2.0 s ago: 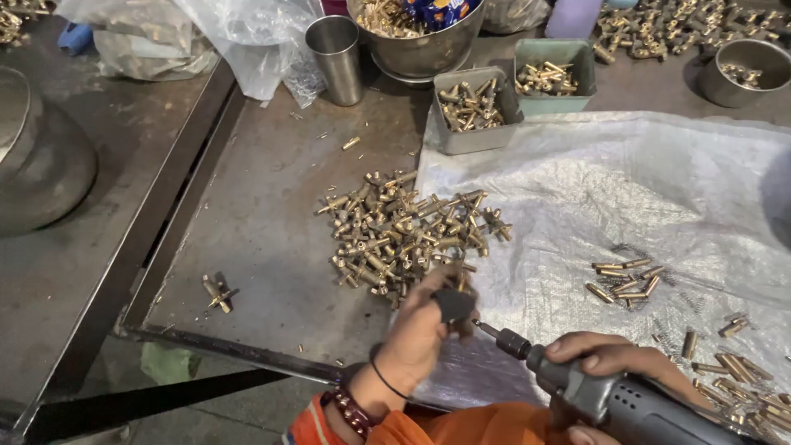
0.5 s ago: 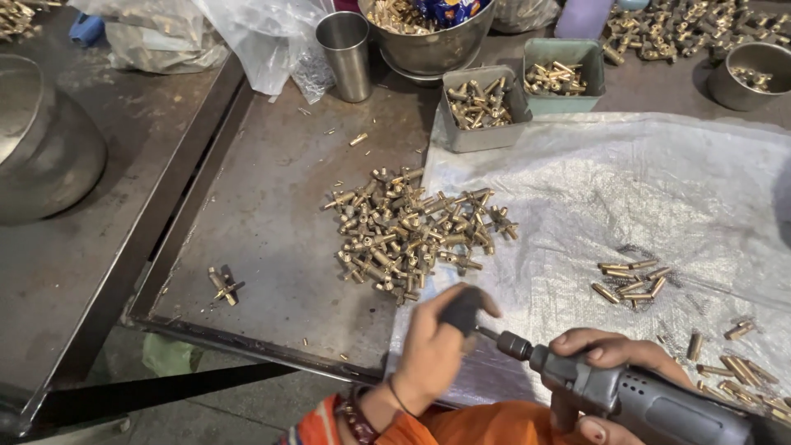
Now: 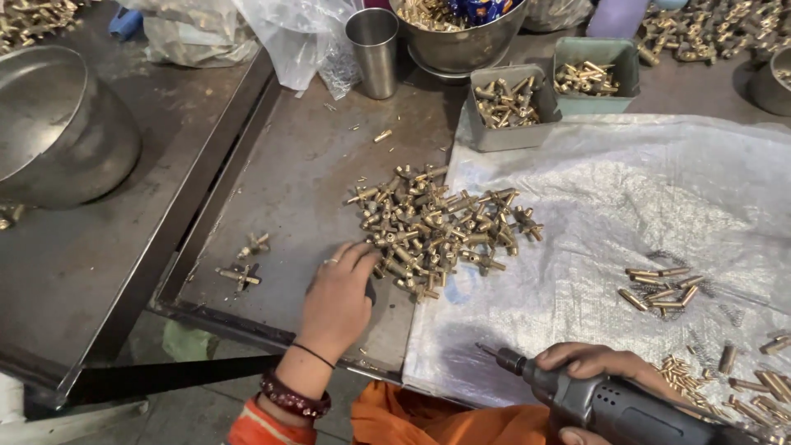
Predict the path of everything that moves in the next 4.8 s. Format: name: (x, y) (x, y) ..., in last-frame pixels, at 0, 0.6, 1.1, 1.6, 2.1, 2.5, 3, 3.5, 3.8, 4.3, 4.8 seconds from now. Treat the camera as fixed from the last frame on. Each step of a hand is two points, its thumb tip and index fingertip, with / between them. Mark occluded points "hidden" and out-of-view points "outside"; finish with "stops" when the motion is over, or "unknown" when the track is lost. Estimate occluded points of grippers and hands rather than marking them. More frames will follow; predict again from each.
gray power screwdriver: (599, 404) (611, 408) (641, 414) (635, 442) outside outside outside outside (590, 443) (633, 435) (640, 424)
brass valve fitting: hidden (425, 327) (476, 332) (478, 330) (481, 338) (484, 345) (352, 277) (260, 230) stops
left hand: (356, 291)/(366, 258) (429, 297)/(446, 297) (479, 293)/(497, 323) (485, 293)/(517, 322) (497, 298)/(525, 325) (498, 303)/(523, 331) (468, 310)/(495, 323) (412, 314)/(440, 286) (411, 319)/(421, 302) (485, 307)/(493, 325) (477, 285)/(505, 324)
right hand: (559, 417)/(572, 365) (565, 429)/(581, 368) (586, 433)/(607, 367) outside/(603, 406) outside/(602, 438) outside/(592, 442) outside/(587, 431) outside/(572, 420) (612, 441)/(569, 412) (605, 444)/(598, 391) (596, 438)/(608, 381)

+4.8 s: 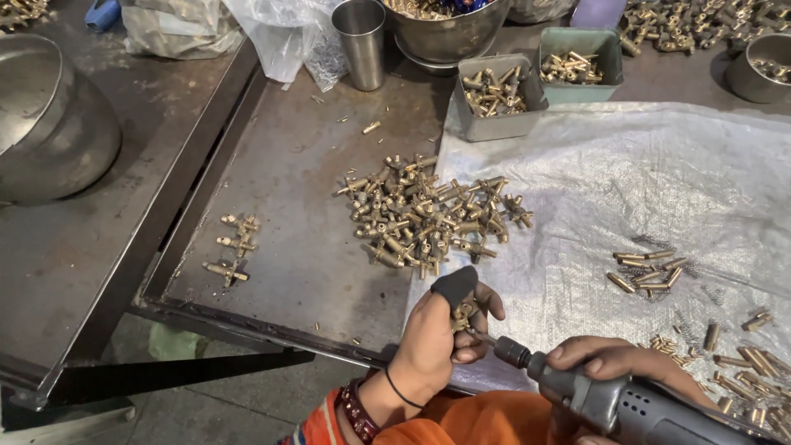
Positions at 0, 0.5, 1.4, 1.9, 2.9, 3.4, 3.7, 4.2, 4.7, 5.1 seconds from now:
gray power screwdriver: (624, 403) (601, 435) (597, 438) (573, 428) (608, 393) (619, 406) (593, 429) (574, 424) (592, 423) (580, 422)
brass valve fitting: (463, 314) (466, 327) (464, 341) (239, 228) (239, 228) (239, 228) (239, 228) (239, 228) hidden hidden
brass valve fitting: hidden hidden hidden hidden (468, 316) (468, 319) (471, 327) (470, 334) hidden hidden
left hand: (465, 274)/(492, 311) (478, 290)/(494, 321) (477, 307)/(492, 335) (384, 263)/(364, 262) (478, 284)/(495, 314) (478, 284)/(502, 312) (489, 300)/(514, 326) (489, 302)/(513, 328) (297, 249)/(292, 232) (387, 273)/(402, 257)
right hand: (583, 419)/(593, 363) (608, 417)/(576, 406) (582, 427)/(564, 417) (589, 425)/(545, 403) (557, 406)/(577, 352) (597, 419)/(590, 370) (601, 424)/(577, 415) (596, 434)/(578, 427) (601, 414)/(562, 401) (596, 420)/(556, 401)

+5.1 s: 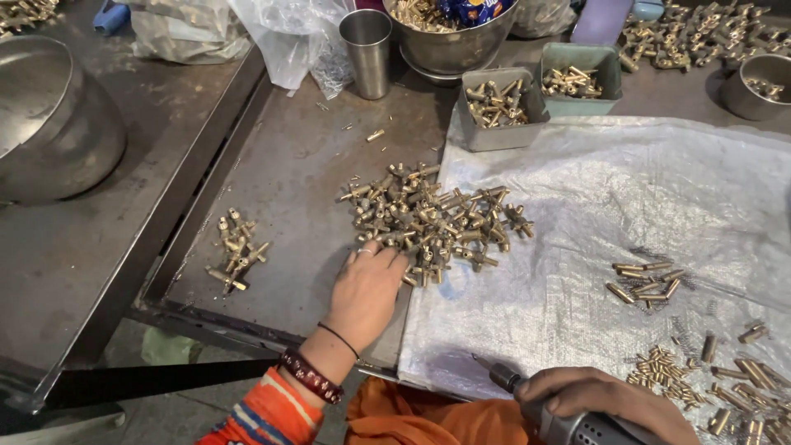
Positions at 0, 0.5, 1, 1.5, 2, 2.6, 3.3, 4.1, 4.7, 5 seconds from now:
gray power screwdriver: (581, 430) (599, 411) (620, 416) (637, 409) (556, 412) (557, 402) stops
brass valve fitting: hidden (419, 318) (465, 322) (467, 323) (454, 301) (475, 305) (497, 308) (488, 299) stops
left hand: (389, 279)/(404, 263) (426, 295)/(442, 284) (476, 286)/(492, 325) (469, 282)/(504, 309) (449, 282)/(465, 269) (552, 316)/(560, 279) (500, 282)/(518, 288) (489, 276)/(516, 283) stops
right hand: (596, 428)/(557, 409) (591, 418)/(568, 385) (634, 401)/(594, 383) (636, 401)/(610, 367) (558, 399)/(525, 350) (593, 275)/(541, 297) (603, 212)/(591, 200) (655, 366)/(655, 353) (689, 347)/(694, 330) (664, 363)/(661, 350)

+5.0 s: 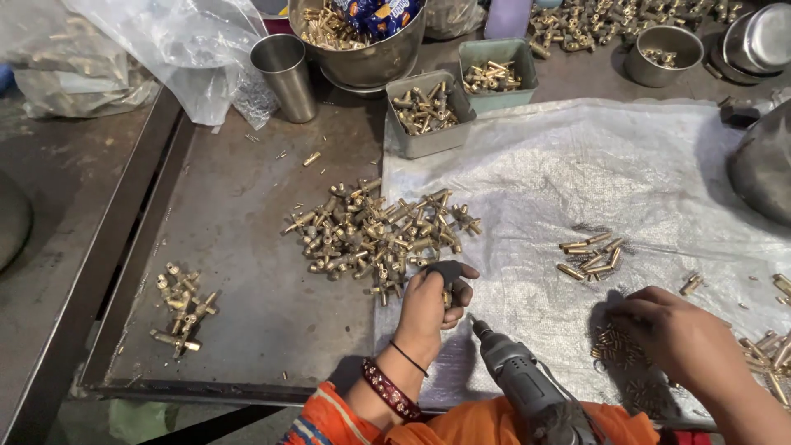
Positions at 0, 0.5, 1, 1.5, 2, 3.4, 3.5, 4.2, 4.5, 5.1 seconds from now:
gray power screwdriver: (529, 387) (529, 387) (529, 387) (529, 387) (555, 365) (594, 318) (596, 316) (598, 317) (594, 314) (583, 306)
handful of brass valve fittings: (184, 300) (184, 300) (184, 300) (184, 300) (184, 300) (184, 300) (184, 300) (184, 300) (184, 300) (170, 292)
left hand: (446, 272)/(472, 277) (452, 269)/(471, 267) (443, 267)/(467, 263) (443, 263)/(478, 268) (448, 262)/(465, 272) (429, 262)/(463, 274) (431, 263)/(465, 274) (438, 294)/(466, 270) (425, 286)/(450, 271) (223, 310)/(193, 262)
right hand: (618, 322)/(614, 311) (482, 312)/(477, 298) (468, 314)/(463, 297) (545, 351)/(511, 316) (504, 370)/(512, 327) (568, 319)/(550, 285) (568, 314)/(545, 283) (565, 316)/(539, 284) (569, 316)/(546, 283) (571, 304)/(548, 289)

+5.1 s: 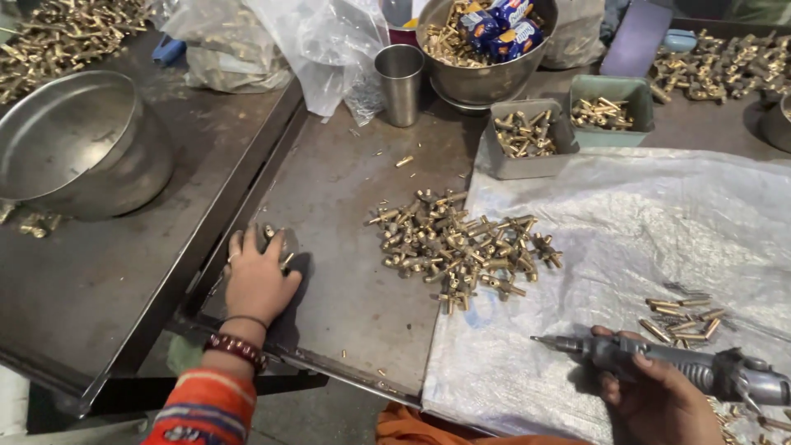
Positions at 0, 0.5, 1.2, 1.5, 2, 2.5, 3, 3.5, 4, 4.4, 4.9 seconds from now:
gray power screwdriver: (661, 363) (659, 361) (656, 361) (658, 359) (657, 358) (647, 366) (653, 362) (653, 358) (656, 359) (687, 349) (624, 332)
large steel pot: (82, 146) (82, 146) (82, 146) (82, 146) (82, 146) (103, 123) (154, 95) stops
handful of brass valve fittings: (266, 251) (269, 251) (148, 219) (152, 225) (152, 225) (152, 225) (150, 215) (142, 241) stops
small bunch of brass valve fittings: hidden hidden (234, 298) (244, 293) (145, 210) hidden hidden hidden hidden hidden hidden
brass valve fitting: hidden hidden hidden hidden hidden hidden hidden hidden (380, 217) (456, 287) (477, 301)
left hand: (298, 278)/(283, 230) (293, 277)/(284, 245) (146, 243)/(127, 228) (245, 312)/(252, 272) (164, 238)/(165, 194) (115, 187)/(78, 183) (186, 218)/(120, 166) (346, 217)/(348, 191) (358, 232)/(356, 213) (441, 259)/(449, 254) (475, 275)/(488, 289)
right hand: (644, 360)/(618, 338) (639, 360)/(613, 338) (636, 358)/(605, 338) (642, 359)/(616, 337) (645, 359)/(617, 335) (624, 364)/(590, 348) (629, 360)/(593, 340) (627, 359)/(594, 335) (631, 360)/(607, 337) (635, 363)/(625, 310) (577, 347)/(575, 297)

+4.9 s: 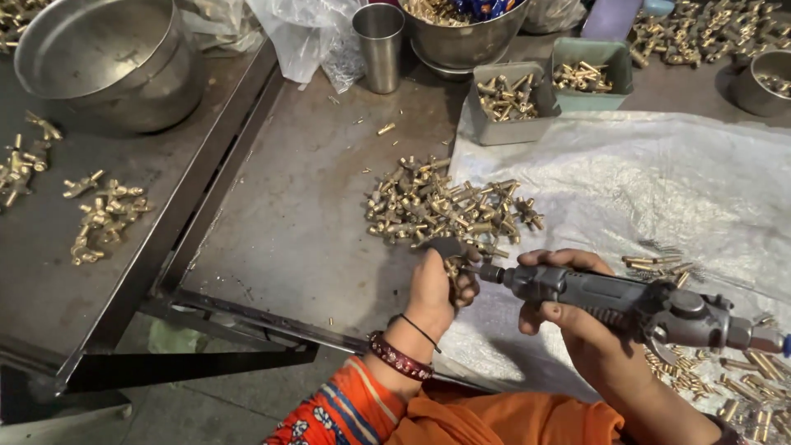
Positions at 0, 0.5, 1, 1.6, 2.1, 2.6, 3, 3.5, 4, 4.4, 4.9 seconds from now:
gray power screwdriver: (599, 294) (602, 296) (602, 316) (598, 325) (596, 287) (588, 284) (593, 288) (645, 320) (638, 326) stops
brass valve fitting: (457, 272) (450, 265) (450, 270) (457, 274) (308, 243) (143, 208) stops
brass valve fitting: hidden hidden hidden hidden hidden hidden (359, 196) (447, 300) (453, 295) (447, 295) (452, 302)
left hand: (455, 247)/(469, 259) (451, 237)/(471, 260) (451, 243)/(477, 263) (462, 246)/(482, 261) (273, 203)/(278, 202) (326, 201)/(325, 177) (364, 215)/(362, 200) (449, 261)/(466, 283) (444, 252)/(476, 281) (435, 258)/(473, 271) (449, 282)/(480, 269)
right hand: (554, 311)/(552, 262) (559, 307)/(555, 264) (551, 332)/(550, 280) (542, 343)/(540, 291) (567, 293)/(558, 266) (560, 288)/(547, 264) (566, 293)/(553, 264) (601, 346)/(587, 281) (601, 346)/(580, 288) (602, 333)/(573, 284) (598, 337)/(571, 285)

